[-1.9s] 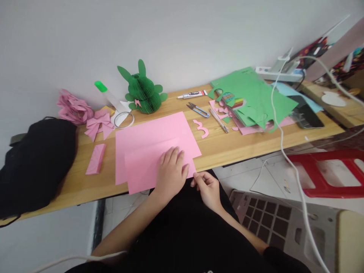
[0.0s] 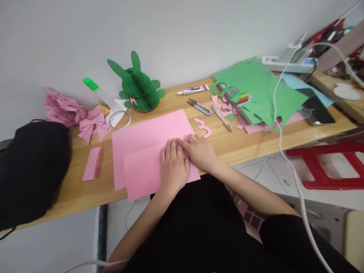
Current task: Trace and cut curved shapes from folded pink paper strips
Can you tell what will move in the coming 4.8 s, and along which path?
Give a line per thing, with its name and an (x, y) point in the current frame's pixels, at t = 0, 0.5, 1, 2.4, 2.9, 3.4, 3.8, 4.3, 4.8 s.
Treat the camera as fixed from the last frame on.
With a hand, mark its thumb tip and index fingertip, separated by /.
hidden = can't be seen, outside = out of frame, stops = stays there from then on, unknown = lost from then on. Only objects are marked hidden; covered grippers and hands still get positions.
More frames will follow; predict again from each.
folded pink paper sheet: (159, 170) (160, 169) (161, 167) (165, 162) (153, 166) (165, 167) (170, 177) (167, 190) (169, 196)
left hand: (186, 156)/(179, 142) (186, 155)/(179, 143) (187, 155)/(183, 141) (130, 159)/(133, 154) (102, 164)/(105, 156) (113, 162)/(113, 157) (128, 166)/(130, 157) (151, 180)/(152, 191) (162, 171)/(168, 167)
right hand: (184, 145)/(177, 139) (186, 146)/(186, 136) (192, 146)/(187, 136) (186, 149)/(189, 135) (184, 171)/(181, 173) (193, 165)/(192, 159) (195, 156)/(192, 150) (175, 152)/(169, 132) (174, 166)/(173, 173)

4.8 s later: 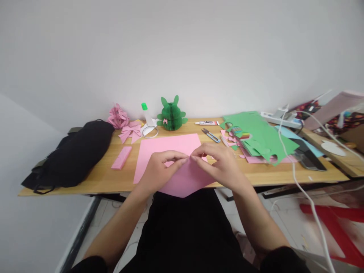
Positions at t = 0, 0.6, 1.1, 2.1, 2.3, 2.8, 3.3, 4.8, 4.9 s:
folded pink paper sheet: (187, 177) (194, 176) (218, 161) (182, 167) (190, 168) (187, 158) (184, 172) (179, 166) (178, 166)
left hand: (185, 160)/(188, 160) (189, 163)/(195, 163) (162, 174)/(164, 176) unknown
right hand: (195, 156)/(193, 161) (202, 159)/(199, 163) (260, 138)/(265, 137) (199, 153)/(204, 161) (201, 153)/(208, 161) (205, 147)/(206, 152) (188, 147)/(191, 157) (200, 147)/(204, 151) (200, 147)/(204, 152)

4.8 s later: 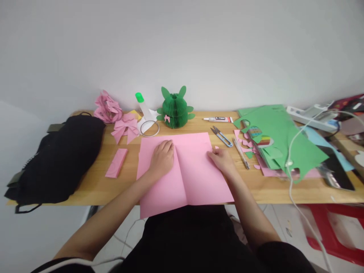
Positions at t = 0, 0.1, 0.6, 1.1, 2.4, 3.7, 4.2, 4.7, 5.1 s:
folded pink paper sheet: (182, 174) (181, 175) (182, 173) (163, 176) (174, 185) (187, 125) (155, 104) (203, 136) (240, 126)
left hand: (171, 152)/(175, 145) (171, 152)/(175, 145) (171, 152)/(176, 147) (135, 137)/(142, 134) (181, 146)/(175, 144) (181, 67)/(184, 77) (88, 31)/(93, 36) (155, 92)/(153, 86) (238, 98)/(240, 106)
right hand: (208, 153)/(213, 159) (208, 154)/(212, 160) (207, 153)/(210, 159) (182, 156)/(181, 160) (182, 154)/(182, 159) (210, 118)/(202, 123) (224, 127)/(217, 125) (243, 103)/(233, 112) (255, 97)/(252, 103)

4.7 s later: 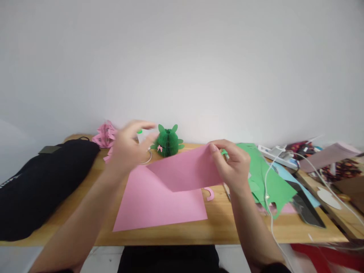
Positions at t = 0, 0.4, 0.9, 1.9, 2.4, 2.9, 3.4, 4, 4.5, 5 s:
folded pink paper sheet: (187, 169) (210, 164) (233, 162) (183, 191) (170, 183) (175, 195) (176, 189) (174, 191) (173, 192) (159, 200)
wavy pink paper cutout: (210, 194) (210, 194) (210, 194) (210, 194) (210, 194) (210, 194) (205, 186) (199, 155) (188, 156) (188, 155)
left hand: (154, 134)/(154, 129) (208, 146)/(209, 150) (163, 166)/(166, 169) (169, 190)/(172, 178) (164, 175)/(160, 173) (157, 162)/(154, 183) (167, 169)/(163, 175) (169, 172)/(166, 171) (169, 173)/(167, 172) (139, 178)/(144, 177)
right hand: (213, 148)/(208, 153) (217, 146)/(215, 150) (270, 136)/(273, 137) (211, 189)/(215, 189) (185, 202)/(188, 179) (185, 191)/(168, 187) (207, 189)/(208, 185) (200, 157)/(202, 153) (190, 152)/(191, 151) (187, 178)/(189, 166)

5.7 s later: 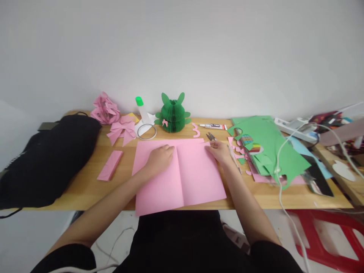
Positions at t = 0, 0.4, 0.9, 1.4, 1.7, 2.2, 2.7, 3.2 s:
right hand: (205, 147)/(207, 146) (208, 150)/(209, 149) (208, 152)/(210, 151) (207, 153)/(212, 151) (207, 153)/(213, 152) (207, 156)/(213, 151) (210, 161)/(217, 155) (212, 168)/(220, 158)

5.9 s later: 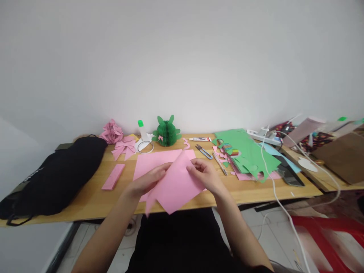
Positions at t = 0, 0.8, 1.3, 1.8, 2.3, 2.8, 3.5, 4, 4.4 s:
folded pink paper sheet: (181, 184) (174, 127) (174, 130) (174, 129) (175, 128) (175, 127) (175, 127) (184, 126) (183, 127)
pink paper half sheet: (150, 196) (175, 176) stops
left hand: (171, 169)/(175, 166) (170, 117)/(166, 111) (169, 120)/(162, 115) (169, 124)/(162, 117) (170, 123)/(163, 117) (171, 123)/(164, 118) (173, 121)/(166, 119) (170, 120)/(167, 115) (169, 119)/(165, 116)
right hand: (185, 168)/(186, 169) (182, 116)/(183, 124) (188, 114)/(189, 117) (189, 114)/(189, 117) (189, 114)/(188, 117) (190, 113)/(187, 116) (186, 117)/(186, 118) (200, 113)/(200, 113) (199, 112)/(200, 112)

